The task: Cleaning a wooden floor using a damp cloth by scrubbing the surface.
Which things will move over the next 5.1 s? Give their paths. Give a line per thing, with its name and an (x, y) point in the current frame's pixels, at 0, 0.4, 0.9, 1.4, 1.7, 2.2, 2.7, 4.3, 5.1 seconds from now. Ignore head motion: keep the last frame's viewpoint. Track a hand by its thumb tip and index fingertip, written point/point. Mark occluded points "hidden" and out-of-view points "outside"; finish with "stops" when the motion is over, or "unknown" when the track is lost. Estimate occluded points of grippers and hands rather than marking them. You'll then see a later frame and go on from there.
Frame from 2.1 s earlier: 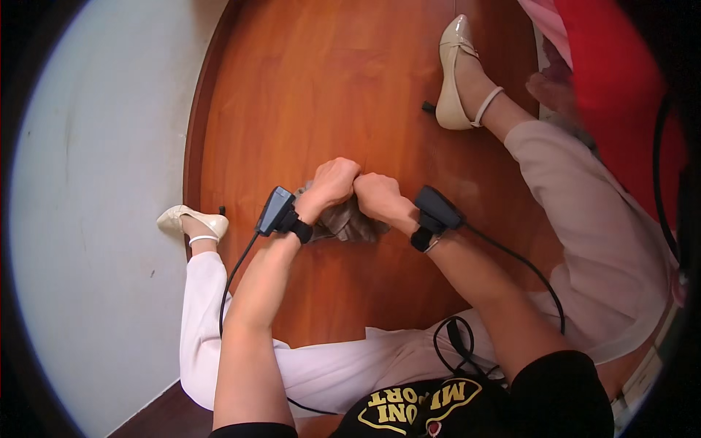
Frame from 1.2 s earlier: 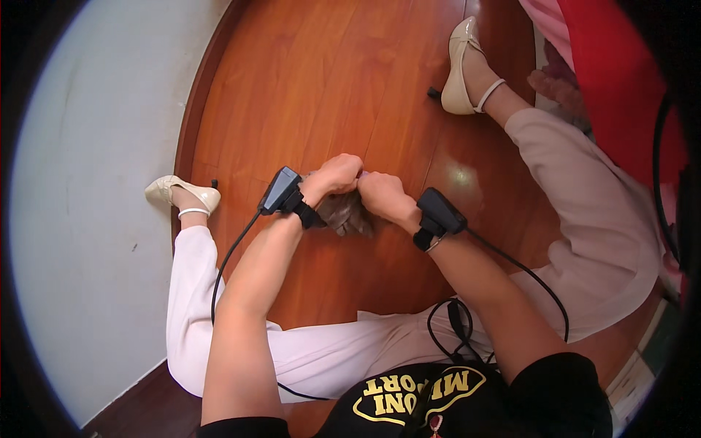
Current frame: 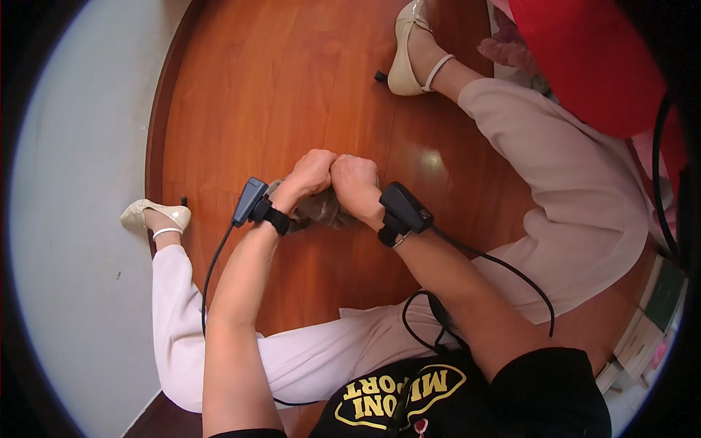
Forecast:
gray-brown cleaning cloth: (319, 208) (316, 176) (357, 193) (335, 216) (325, 216) (363, 220) (408, 205) (390, 208) (333, 149)
left hand: (329, 171)/(333, 168) (325, 118)/(321, 120) (422, 170)/(421, 170) (363, 200)/(360, 194) (363, 190)/(363, 185) (389, 208)/(390, 201) (422, 167)/(423, 162) (404, 157)/(396, 151) (314, 153)/(335, 135)
right hand: (344, 178)/(343, 178) (328, 124)/(331, 125) (434, 171)/(434, 173) (383, 205)/(379, 200) (378, 205)/(378, 203) (410, 204)/(408, 205) (441, 164)/(445, 159) (419, 161)/(422, 165) (348, 154)/(355, 126)

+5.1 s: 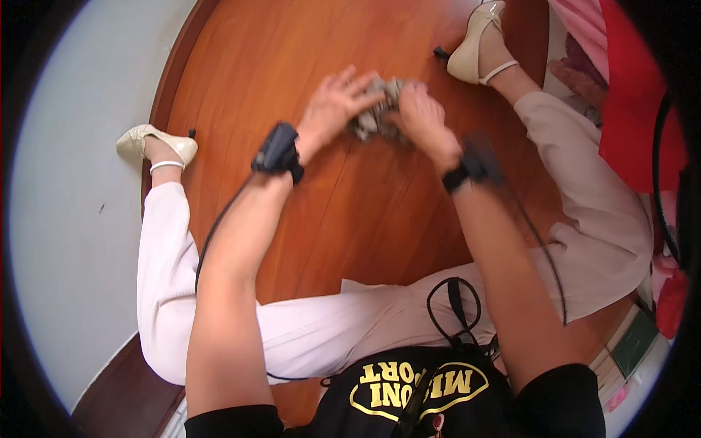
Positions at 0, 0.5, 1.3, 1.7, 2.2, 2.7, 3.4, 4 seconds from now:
gray-brown cleaning cloth: (378, 109) (356, 169) (344, 145) (331, 78) (357, 119) (362, 124) (424, 12) (418, 10)
left hand: (358, 108)/(386, 96) (351, 184)/(364, 175) (319, 159)/(339, 140) (316, 102)/(334, 70) (332, 158)/(349, 122) (337, 151)/(351, 122) (415, 40)/(423, 17) (407, 31)/(416, 12)
right hand: (391, 119)/(405, 94) (382, 168)/(383, 158) (360, 142)/(352, 119) (353, 85)/(348, 53) (372, 121)/(365, 100) (373, 122)/(368, 103) (441, 17)/(442, 8) (439, 13)/(438, 11)

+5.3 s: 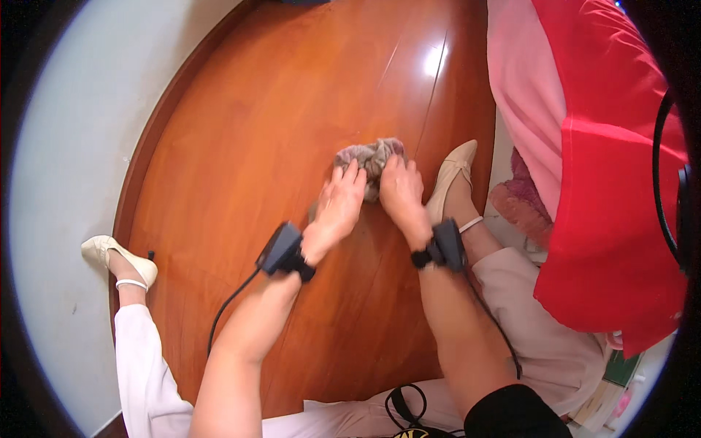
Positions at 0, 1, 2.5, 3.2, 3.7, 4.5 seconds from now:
gray-brown cleaning cloth: (368, 166) (384, 125) (381, 106) (387, 95) (387, 98) (374, 105)
left hand: (352, 191)/(363, 168) (369, 172)/(372, 140) (376, 143)/(381, 131) (381, 133)/(383, 117) (374, 138)/(382, 121) (375, 144)/(375, 127)
right hand: (390, 167)/(394, 162) (408, 113)/(409, 108) (408, 102)/(413, 99) (411, 85)/(417, 81) (404, 95)/(417, 82) (388, 104)/(398, 103)

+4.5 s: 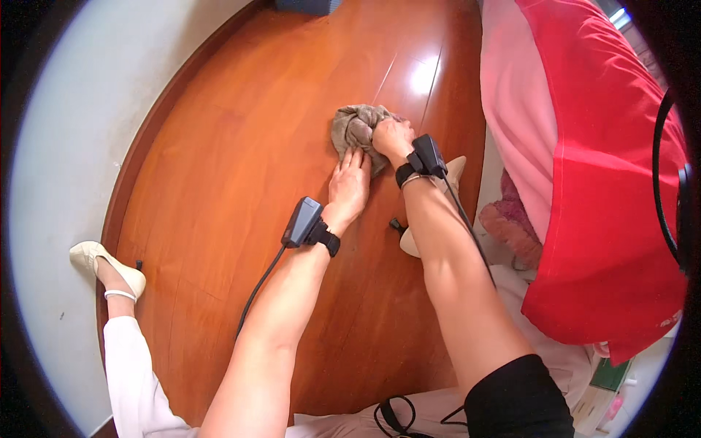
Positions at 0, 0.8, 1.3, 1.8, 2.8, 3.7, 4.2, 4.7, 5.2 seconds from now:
gray-brown cleaning cloth: (364, 132) (341, 197) (339, 169) (329, 209) (302, 229) (276, 222) (286, 259) (277, 318) (237, 354)
left hand: (362, 173)/(364, 155) (326, 249)/(330, 226) (337, 211)/(337, 207) (325, 265)/(324, 263) (284, 242)/(259, 203) (274, 230)/(267, 215) (274, 277)/(268, 257) (271, 324)/(264, 302) (195, 376)/(170, 325)
right hand: (378, 132)/(388, 131) (356, 195)/(368, 183) (360, 168)/(369, 160) (346, 215)/(356, 201) (315, 242)/(323, 209) (303, 229)/(297, 207) (294, 267)/(290, 248) (287, 307)/(284, 285) (274, 354)/(291, 299)

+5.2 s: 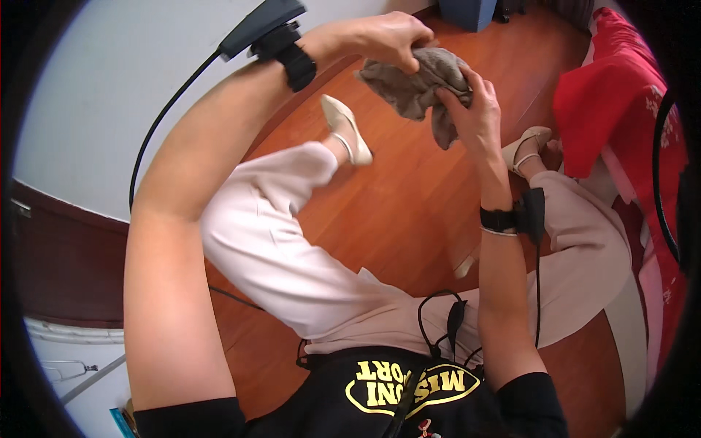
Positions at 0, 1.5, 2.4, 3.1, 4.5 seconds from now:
gray-brown cleaning cloth: (422, 85) (353, 177) (312, 274) (283, 293) hidden
left hand: (407, 71)/(411, 55) (374, 189)/(356, 167) (329, 289)/(311, 274) (314, 280)/(281, 276) (217, 192)/(205, 186)
right hand: (437, 92)/(456, 67) (407, 157)/(409, 151) (413, 158)/(414, 156) (390, 148)/(391, 148) (353, 116)/(356, 120)

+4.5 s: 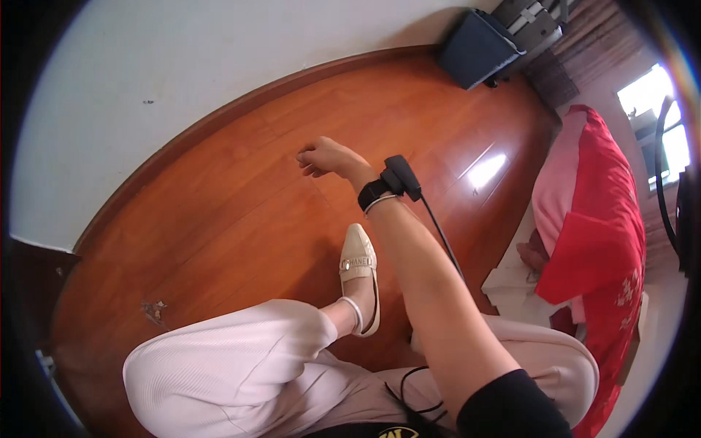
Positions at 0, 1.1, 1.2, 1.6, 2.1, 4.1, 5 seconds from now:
gray-brown cleaning cloth: hidden (206, 382) (208, 379) (204, 388) (241, 275) (455, 174) (439, 143)
left hand: (100, 267)/(83, 249) (212, 371)/(191, 372) (211, 374)/(190, 375) (204, 378)/(186, 382) (255, 278)/(232, 278) (264, 239)/(261, 244) (436, 96)/(434, 97)
right hand: (284, 162)/(285, 164) (378, 27)/(382, 33) (386, 26)/(389, 30) (442, 73)/(441, 74) (415, 154)/(411, 153) (444, 180)/(452, 165) (435, 145)/(441, 135)

